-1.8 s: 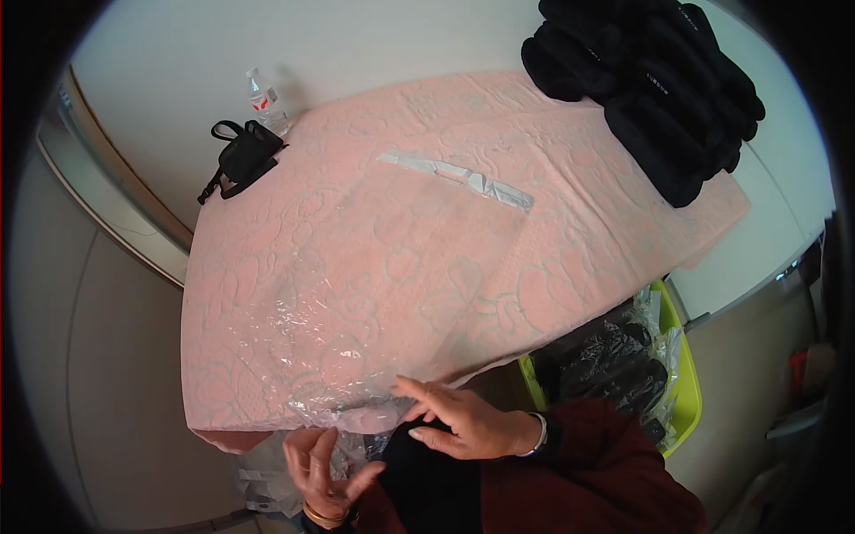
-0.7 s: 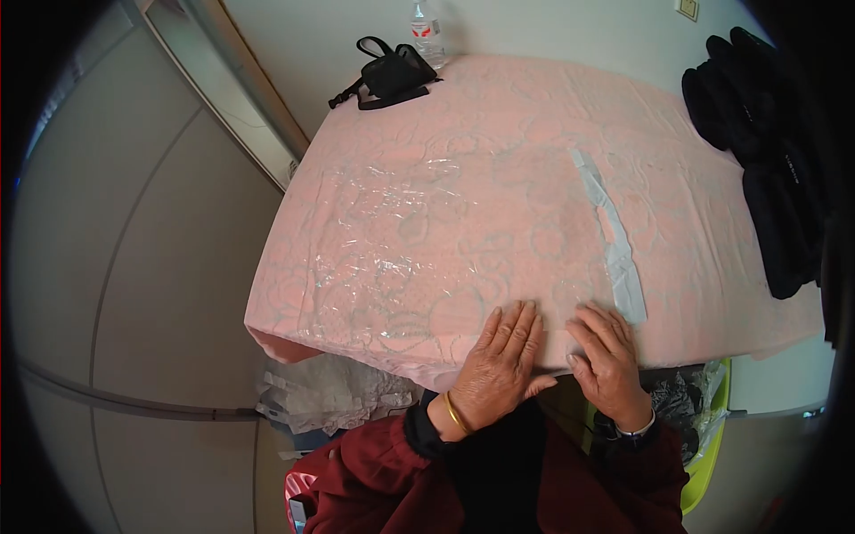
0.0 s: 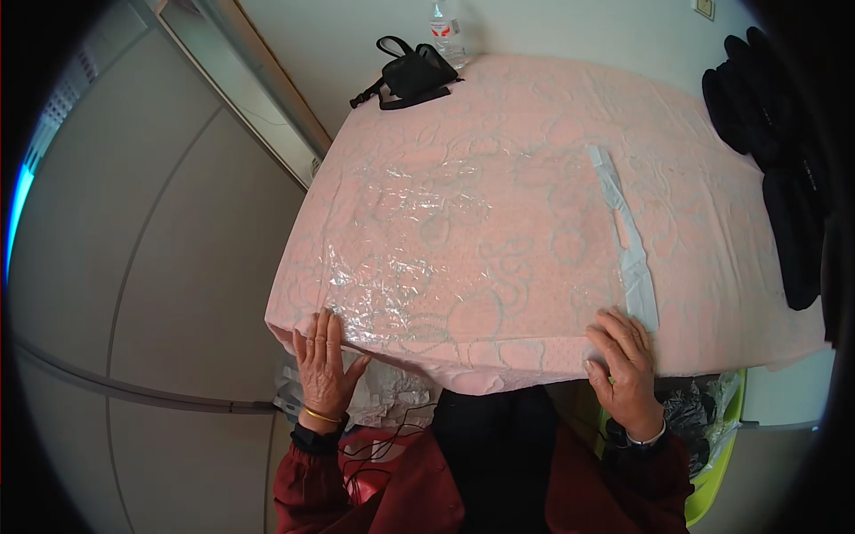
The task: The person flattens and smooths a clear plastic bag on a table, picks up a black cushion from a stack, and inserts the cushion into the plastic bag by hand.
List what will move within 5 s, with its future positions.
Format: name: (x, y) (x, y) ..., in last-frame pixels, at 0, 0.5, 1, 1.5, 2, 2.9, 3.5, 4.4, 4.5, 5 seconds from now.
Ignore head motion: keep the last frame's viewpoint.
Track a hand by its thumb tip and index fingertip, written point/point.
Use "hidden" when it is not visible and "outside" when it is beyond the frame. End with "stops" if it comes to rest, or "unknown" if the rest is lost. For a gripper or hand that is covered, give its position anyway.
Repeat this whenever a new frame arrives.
clear plastic bag with white handle: (481, 250) (485, 267) (473, 261) (480, 268) (476, 274) (529, 267) (539, 250) (540, 246) (538, 243) (533, 237)
left hand: (368, 357)/(334, 316) (452, 382)/(444, 328) (524, 364)/(502, 285) (376, 345)/(332, 288) (365, 375)/(367, 348) (399, 336)/(391, 307) unknown
right hand: (595, 361)/(596, 332) (599, 364)/(605, 336) (573, 365)/(603, 292) (583, 377)/(613, 313) (551, 405)/(561, 368) (637, 329)/(656, 279) (594, 384)/(631, 300) (604, 356)/(626, 304) (598, 351)/(624, 297) (530, 400)/(560, 322)

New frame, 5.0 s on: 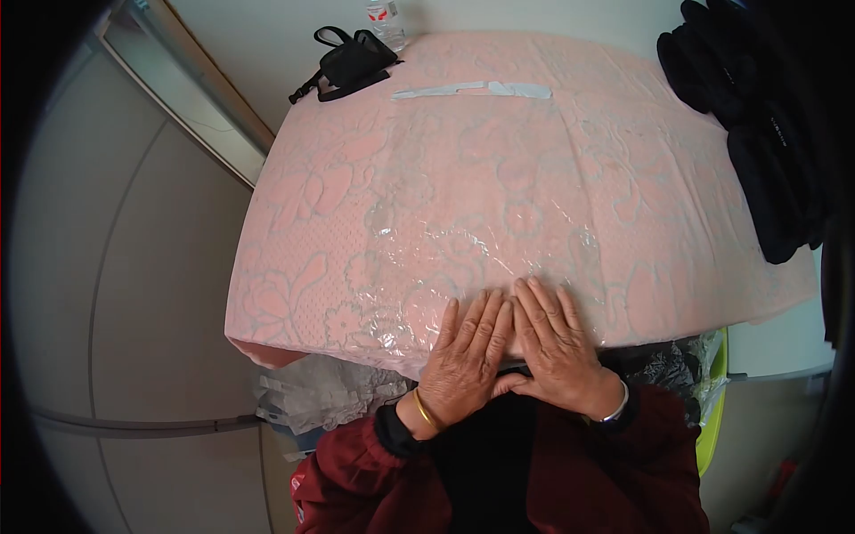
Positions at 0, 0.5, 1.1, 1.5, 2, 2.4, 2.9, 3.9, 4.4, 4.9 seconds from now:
clear plastic bag with white handle: (481, 214) (480, 212) (465, 255) (457, 267) (442, 266) (445, 243) (456, 264) (466, 272) (472, 305) (471, 303)
left hand: (520, 380)/(500, 305) (393, 361)/(384, 323) (377, 411)/(384, 397) (374, 402)/(381, 387) (476, 372)/(479, 342) (445, 377)/(406, 289) (413, 399)/(362, 317) (431, 358)/(385, 284) (425, 402)/(372, 331) (482, 370)/(447, 290)
right hand: (500, 384)/(520, 300) (560, 358)/(566, 305) (578, 393)/(576, 367) (555, 390)/(566, 345) (514, 376)/(522, 301) (526, 364)/(530, 278) (543, 399)/(563, 317) (533, 374)/(559, 283) (554, 390)/(576, 303) (523, 385)/(519, 310)

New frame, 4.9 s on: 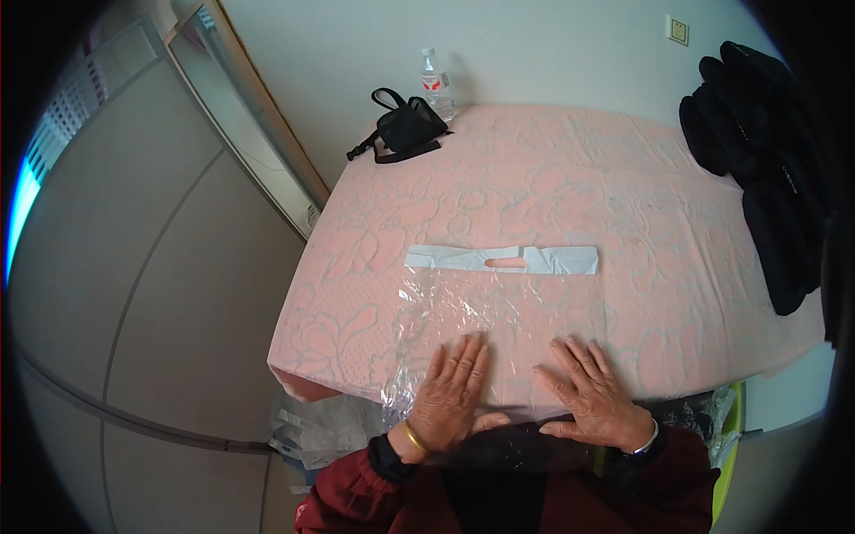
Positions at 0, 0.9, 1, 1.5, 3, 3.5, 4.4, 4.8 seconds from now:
clear plastic bag with white handle: (502, 360) (501, 367) (505, 366) (511, 349) (544, 319) (532, 309) (495, 295) (495, 307)
left hand: (506, 418)/(483, 348) (472, 416)/(435, 329) (503, 419)/(477, 324) (496, 378)/(485, 299) (441, 422)/(450, 428) (443, 418)/(454, 413) (357, 362)/(340, 329) (546, 440)/(542, 371)
right hand: (541, 433)/(543, 368) (570, 411)/(585, 338) (565, 411)/(579, 333) (569, 387)/(579, 315) (645, 314)/(652, 297) (643, 324)/(653, 314) (618, 382)/(622, 366) (560, 401)/(576, 344)

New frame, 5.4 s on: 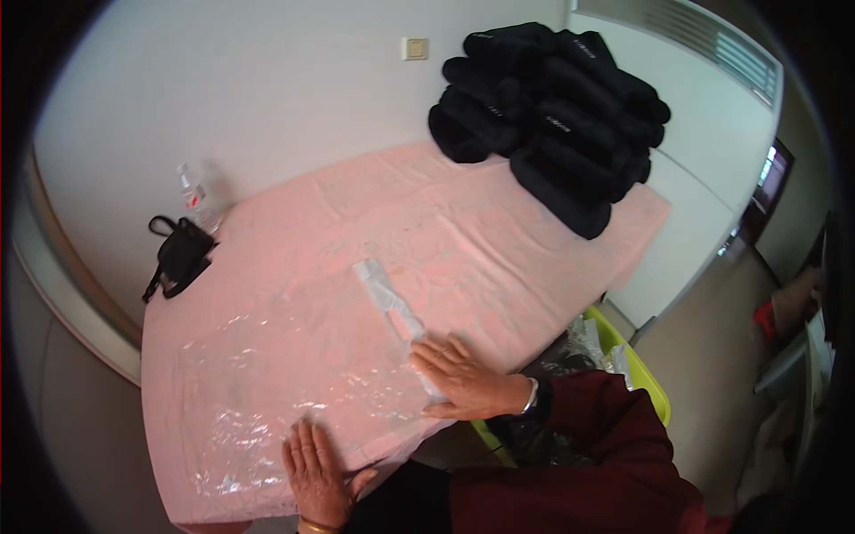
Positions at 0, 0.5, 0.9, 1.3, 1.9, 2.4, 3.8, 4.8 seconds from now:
black cushion with white lettering: (558, 195) (558, 195) (564, 190) (557, 191) (483, 200) (335, 416) (322, 422) (327, 427)
left hand: (378, 473)/(314, 428) (365, 477)/(317, 431) (345, 479)/(307, 430) (354, 479)/(308, 428) (359, 479)/(300, 429) (284, 514)/(227, 460) (236, 502)/(209, 452) (310, 505)/(246, 435)
right hand: (429, 408)/(419, 354) (504, 319)/(505, 289) (584, 230)/(618, 211) (573, 219)/(604, 203) (554, 227)/(554, 213) (452, 322)/(425, 334) (410, 484)/(376, 456) (387, 427)/(346, 356)

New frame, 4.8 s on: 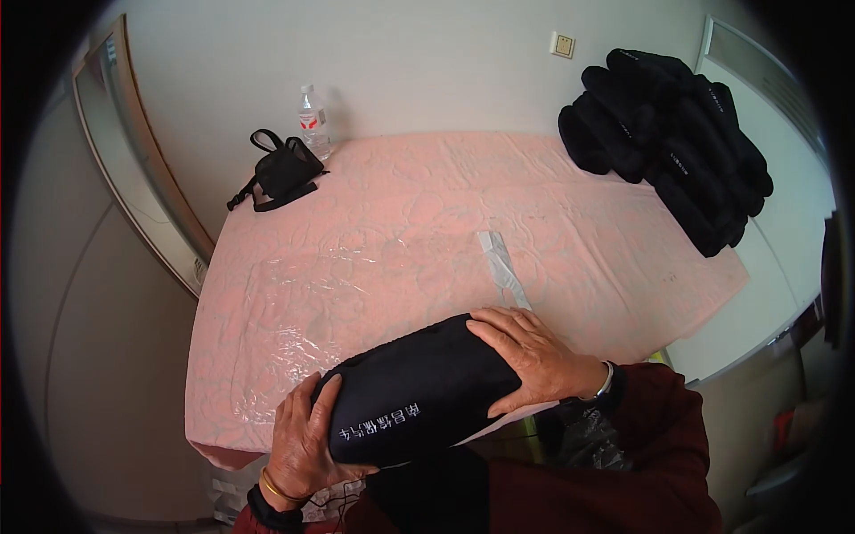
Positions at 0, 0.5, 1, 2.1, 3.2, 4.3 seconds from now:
clear plastic bag with white handle: (374, 304) (412, 339) (399, 333) (381, 331) (440, 332) (435, 334)
black cushion with white lettering: (417, 388) (339, 324) (167, 346) (160, 361) (283, 365) (274, 373)
left hand: (373, 465)/(335, 378) (302, 438)/(254, 387) (218, 469)/(203, 431) (207, 478)/(187, 441) (266, 469)/(207, 431) (286, 472)/(215, 436)
right hand: (490, 405)/(475, 323) (523, 389)/(516, 366) (534, 392)/(528, 389) (552, 320)/(553, 318) (457, 436)/(448, 400) (430, 426)/(415, 402)

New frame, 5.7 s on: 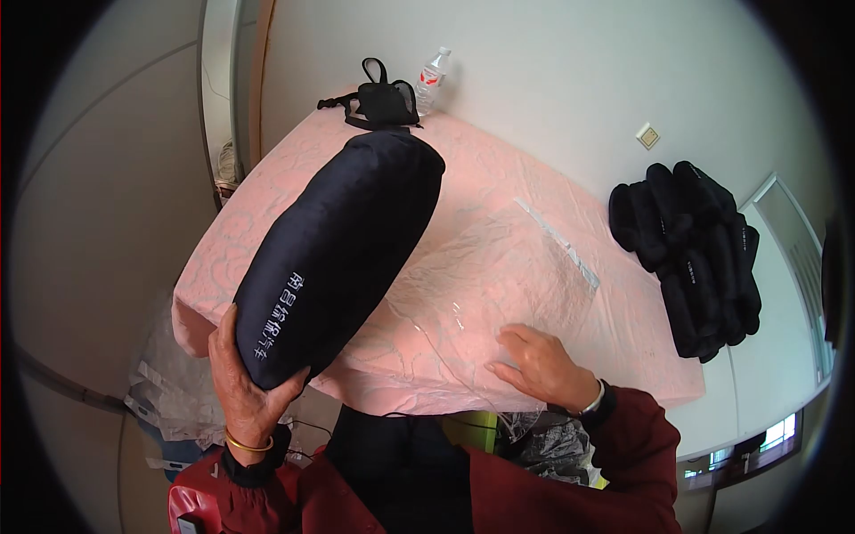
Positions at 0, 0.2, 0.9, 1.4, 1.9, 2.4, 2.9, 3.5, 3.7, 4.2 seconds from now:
clear plastic bag with white handle: (488, 296) (494, 285) (496, 288) (502, 294) (520, 312) (521, 298) (508, 302) (501, 303) stops
black cushion with white lettering: (338, 254) (337, 253) (341, 257) (357, 247) (425, 347) (476, 327) (503, 314) (495, 311) (496, 308) (504, 303)
left hand: (299, 373)/(234, 306) (295, 374)/(230, 308) (300, 380)/(234, 316) (273, 405)/(214, 335) (315, 437)/(309, 374) (388, 418)/(388, 337) (440, 391)/(429, 310) (437, 415)/(389, 306) (444, 415)/(392, 306) (454, 387)/(414, 291)
right hand: (492, 368)/(501, 339) (456, 330)/(472, 317) (485, 328)/(491, 325) (523, 299)/(527, 301) (537, 287)/(541, 284) (511, 311)/(517, 307) (543, 375)/(551, 358) (512, 410)/(536, 380) (499, 407)/(511, 386) (496, 403)/(502, 399)

